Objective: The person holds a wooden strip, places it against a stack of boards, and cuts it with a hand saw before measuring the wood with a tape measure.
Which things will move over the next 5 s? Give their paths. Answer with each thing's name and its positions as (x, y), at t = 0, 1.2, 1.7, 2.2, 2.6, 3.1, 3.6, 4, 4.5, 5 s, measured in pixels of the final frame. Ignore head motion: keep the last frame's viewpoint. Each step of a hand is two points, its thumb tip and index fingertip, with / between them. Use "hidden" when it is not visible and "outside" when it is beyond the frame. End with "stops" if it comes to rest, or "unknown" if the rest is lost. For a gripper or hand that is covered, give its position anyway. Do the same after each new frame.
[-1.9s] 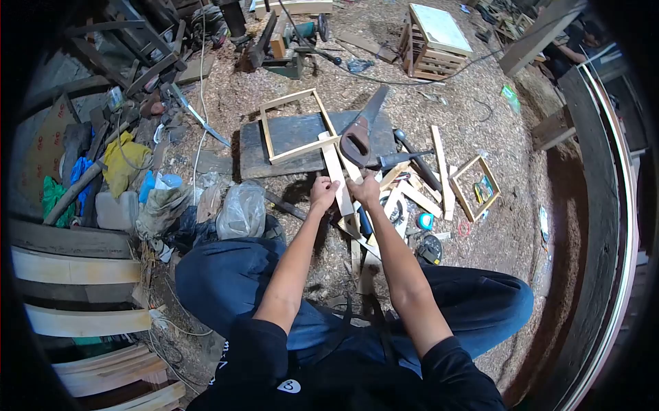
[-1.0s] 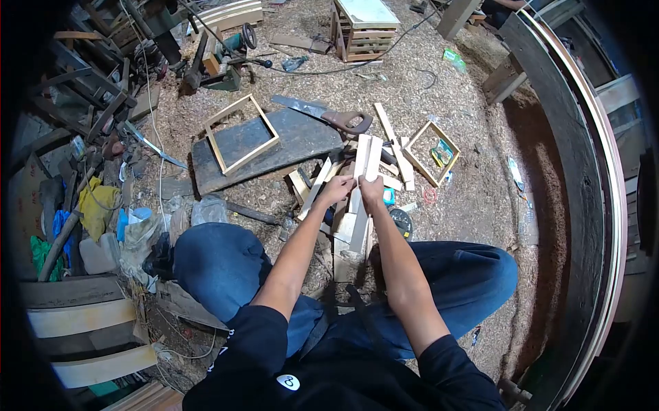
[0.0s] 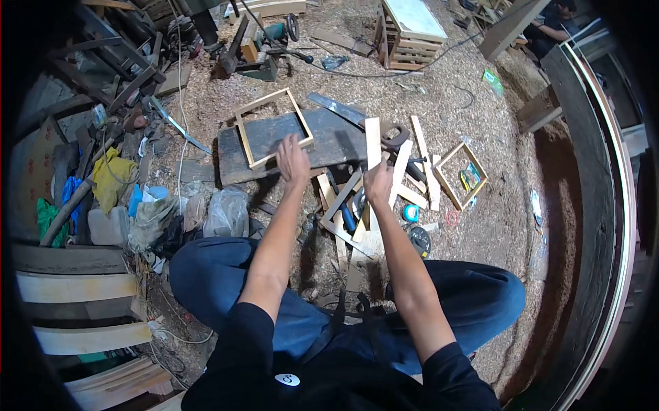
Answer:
large rectangular wooden frame: (273, 127) (297, 145) (302, 140) stops
short pale wooden strip: (373, 149) (322, 126) (347, 124) (368, 149) (368, 153) (363, 152) stops
blue and pink tape measure: (411, 213) (411, 213) (411, 213) (411, 213) (408, 209) (387, 163) (319, 142) (325, 128) (337, 154) (347, 172)
left hand: (303, 148)/(297, 133) (321, 170)/(321, 164) (320, 166)/(320, 160) (379, 181)/(382, 174) (392, 197)/(395, 189) (381, 153)/(381, 152) (311, 127)/(310, 133) (317, 104)/(316, 107) (314, 98)/(311, 98) (317, 98)/(313, 100)
right hand: (368, 174)/(384, 159) (324, 146)/(328, 130) (347, 143)/(353, 128) (402, 170)/(410, 166) (407, 209)/(423, 206) (388, 162)/(394, 153) (307, 138)/(319, 129) (315, 122)/(328, 115) (328, 144)/(341, 138) (338, 165)/(349, 159)

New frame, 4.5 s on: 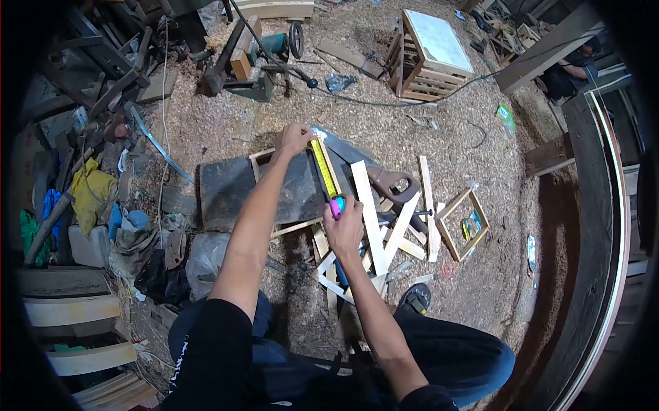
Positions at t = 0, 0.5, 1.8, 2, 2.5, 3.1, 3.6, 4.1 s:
blue and pink tape measure: (337, 208) (346, 230) stops
right hand: (329, 207)/(345, 200) (338, 230)/(351, 223) (346, 213)/(340, 225) (346, 213)/(341, 226) (346, 211)/(339, 224) (343, 212)/(340, 227) stops

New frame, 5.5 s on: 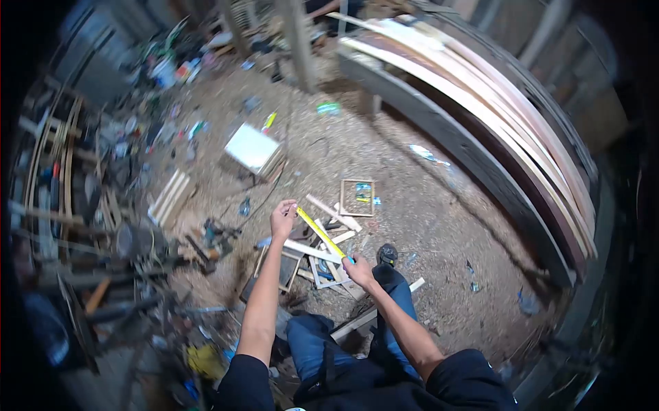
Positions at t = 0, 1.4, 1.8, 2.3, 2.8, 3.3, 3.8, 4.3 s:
blue and pink tape measure: (349, 261) (532, 161) (535, 156) (549, 153) (552, 149) (545, 149) (541, 150) (536, 141)
very long thin wooden slat: hidden (528, 103) (532, 113) (537, 128) (531, 124) (521, 120) (511, 113) (497, 96)
left hand: (295, 205)/(295, 202) (520, 110)/(517, 107) (525, 120)/(522, 116) (531, 129)/(533, 125) (534, 131)/(530, 130) (526, 126)/(525, 125) (516, 117)/(516, 116) (506, 104)/(505, 97)
right hand: (343, 259)/(347, 262) (532, 154)/(528, 161) (534, 150)/(531, 156) (549, 148)/(547, 154) (551, 144)/(550, 150) (543, 144)/(543, 151) (539, 145)/(538, 150) (534, 138)/(533, 141)

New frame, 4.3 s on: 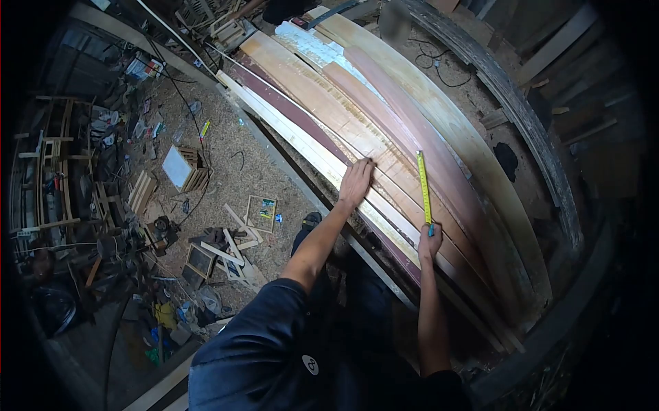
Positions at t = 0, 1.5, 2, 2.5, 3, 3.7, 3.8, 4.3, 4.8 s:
blue and pink tape measure: (430, 230) (409, 231) (416, 225) (410, 228) (411, 228) (410, 228) (409, 228) (417, 227) (407, 231)
left hand: (368, 178)/(373, 165) (356, 205)/(360, 196) (356, 199)/(362, 198) (360, 201)/(361, 199) (360, 200)/(360, 197) (365, 197)/(363, 192) (364, 197)/(363, 191) (357, 191)/(360, 188) (355, 190)/(359, 190)
right hand: (427, 225)/(427, 228) (406, 224)/(408, 226) (412, 221)/(416, 221) (406, 224)/(410, 225) (406, 224)/(410, 225) (404, 223)/(409, 225) (404, 223)/(409, 225) (412, 222)/(416, 223) (403, 226)/(406, 228)

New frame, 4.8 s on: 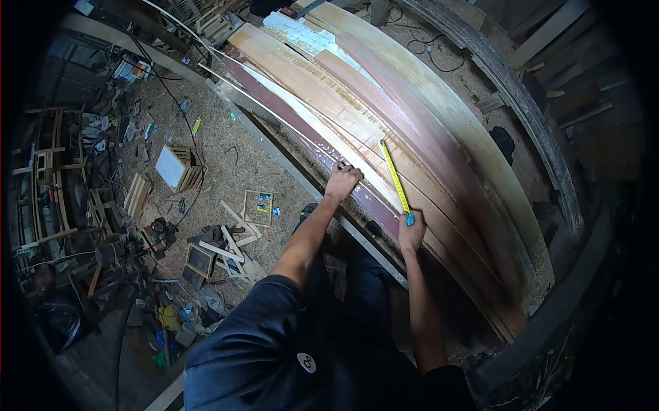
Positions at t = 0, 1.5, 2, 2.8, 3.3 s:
blue and pink tape measure: (410, 219) (378, 197) (390, 202) (406, 191) (428, 209)
very long thin wooden slat: (359, 142) (359, 142) (359, 142) (346, 135) (370, 149)
long pale wooden slat: (347, 171) (309, 139) (340, 156) (330, 147) (330, 147)
left hand: (355, 179)/(358, 179) (319, 146)/(320, 145) (349, 163)/(350, 160) (349, 142)/(354, 138) (374, 155)/(378, 152)
right hand: (406, 214)/(409, 215) (373, 191)/(382, 192) (385, 196)/(393, 196) (402, 185)/(411, 182) (423, 204)/(430, 200)

